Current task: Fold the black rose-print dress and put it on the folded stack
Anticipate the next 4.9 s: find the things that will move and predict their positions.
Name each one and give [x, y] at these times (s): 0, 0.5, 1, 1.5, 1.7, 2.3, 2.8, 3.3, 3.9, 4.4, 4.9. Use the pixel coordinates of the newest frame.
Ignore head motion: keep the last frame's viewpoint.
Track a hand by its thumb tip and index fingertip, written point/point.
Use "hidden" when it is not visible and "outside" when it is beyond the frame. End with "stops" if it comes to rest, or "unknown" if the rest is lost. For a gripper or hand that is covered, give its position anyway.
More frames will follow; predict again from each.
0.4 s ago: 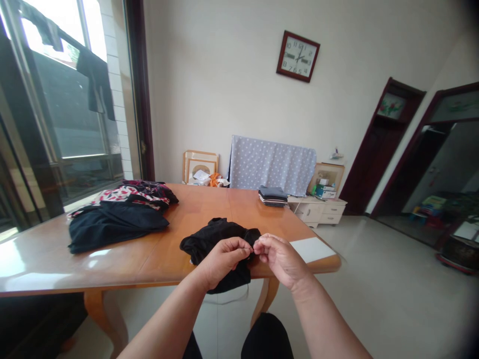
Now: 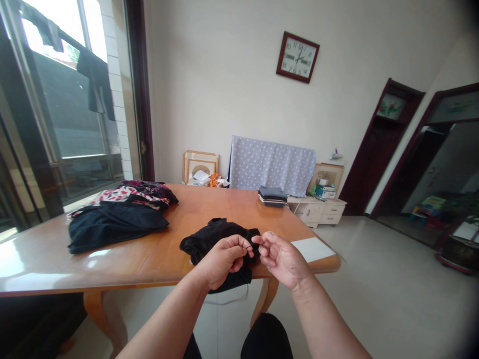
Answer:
black rose-print dress: [217, 239] [217, 239] [217, 239] [217, 239] [217, 239] [217, 239] [217, 239] [227, 258] [230, 245] stops
left hand: [248, 250]/[250, 250] [251, 257]/[253, 255] [242, 242]/[246, 236] [234, 237]/[241, 233] [233, 236]/[241, 233] [208, 222]/[218, 224] [205, 222]/[216, 225] [222, 228]/[232, 228] [235, 244]/[234, 248] [218, 232]/[222, 230] [218, 232]/[223, 230]
right hand: [268, 235]/[266, 239] [261, 237]/[265, 247] [263, 235]/[263, 243] [247, 250]/[249, 260] [254, 245]/[255, 253] [266, 269]/[259, 263] [258, 257]/[254, 247] [254, 233]/[254, 243] [269, 227]/[265, 231] [276, 225]/[271, 225] [274, 227]/[269, 228]

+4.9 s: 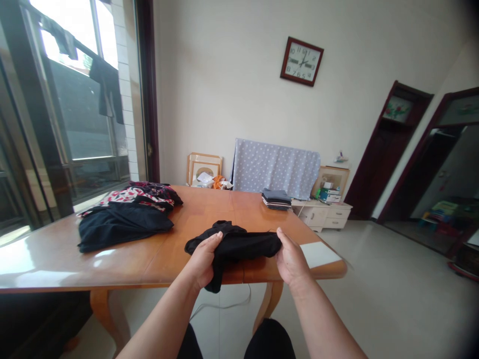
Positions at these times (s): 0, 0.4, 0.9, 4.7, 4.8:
left hand: [223, 234]/[227, 232] [224, 235]/[228, 235] [236, 246]/[236, 253] unknown
right hand: [279, 230]/[274, 231] [272, 235]/[268, 236] [245, 261]/[241, 249] [283, 231]/[283, 233] [283, 231]/[283, 231]

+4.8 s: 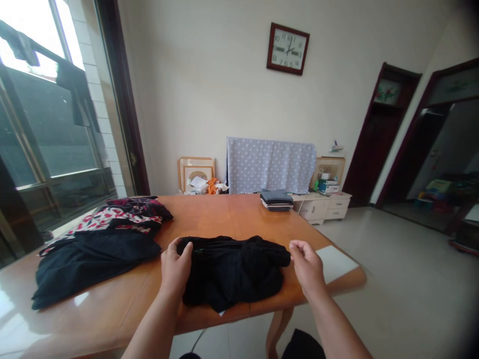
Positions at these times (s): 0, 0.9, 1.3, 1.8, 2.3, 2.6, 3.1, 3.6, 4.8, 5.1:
black rose-print dress: [234, 270] [236, 271] [237, 263] [236, 264] [239, 268] [239, 267] [239, 266] [231, 271] [231, 283] [229, 288]
right hand: [292, 246]/[291, 245] [280, 258]/[278, 260] [301, 249]/[299, 252] [311, 256]/[310, 252] [312, 259]/[317, 248] [282, 272]/[286, 255] [298, 249]/[295, 252] [298, 244]/[294, 245] [274, 256]/[272, 258] [247, 267]/[243, 272]

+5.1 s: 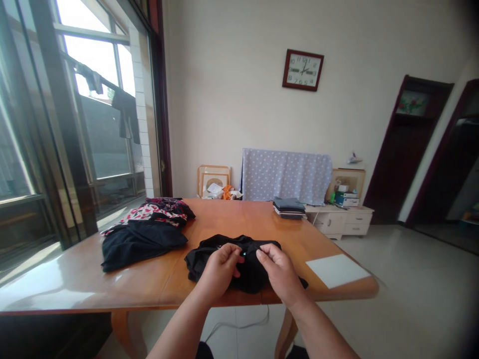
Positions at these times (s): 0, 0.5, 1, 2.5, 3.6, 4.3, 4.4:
black rose-print dress: [247, 266] [240, 269] [235, 271] [236, 254] [236, 255] [236, 211] [241, 208]
left hand: [241, 253]/[242, 255] [238, 276]/[244, 269] [233, 304]/[248, 300] [192, 238]/[194, 233] [191, 234]/[191, 239] [185, 162]/[184, 153] [180, 156]/[176, 145]
right hand: [262, 251]/[258, 256] [258, 247]/[252, 253] [232, 276]/[238, 274] [299, 232]/[299, 236] [279, 235]/[279, 234] [313, 177]/[314, 173] [318, 172]/[320, 168]

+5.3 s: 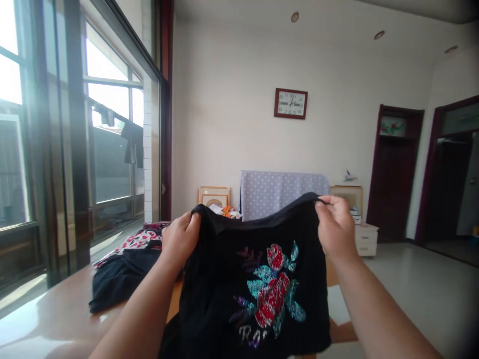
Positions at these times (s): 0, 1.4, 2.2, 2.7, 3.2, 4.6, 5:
black rose-print dress: [254, 284] [226, 253] [230, 251] [239, 255] [244, 256] [242, 272] [244, 273]
right hand: [321, 204]/[322, 199] [281, 261]/[279, 255] [287, 249]/[288, 249] [292, 248]/[289, 255] unknown

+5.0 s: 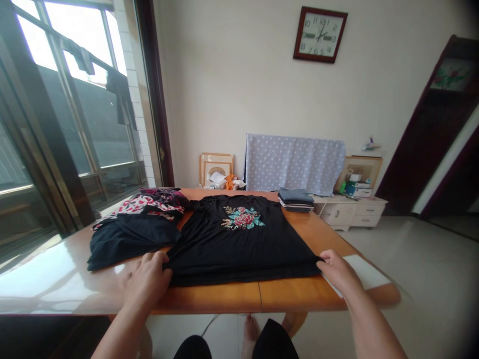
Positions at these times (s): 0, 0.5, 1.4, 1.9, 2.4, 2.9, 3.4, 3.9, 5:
left hand: [167, 268]/[167, 263] [224, 259]/[222, 260] [236, 274]/[226, 248] [236, 276]/[227, 250] [234, 273]/[226, 254] [176, 271]/[183, 262] [153, 278]/[160, 270] [141, 279]/[141, 280] [200, 270]/[203, 269]
right hand: [320, 262]/[322, 258] [281, 237]/[279, 237] [242, 225]/[241, 226] [244, 216]/[243, 217] [233, 246]/[230, 240] [239, 273]/[237, 280] [237, 273]/[231, 273] [233, 280]/[229, 282] [245, 278]/[239, 280]

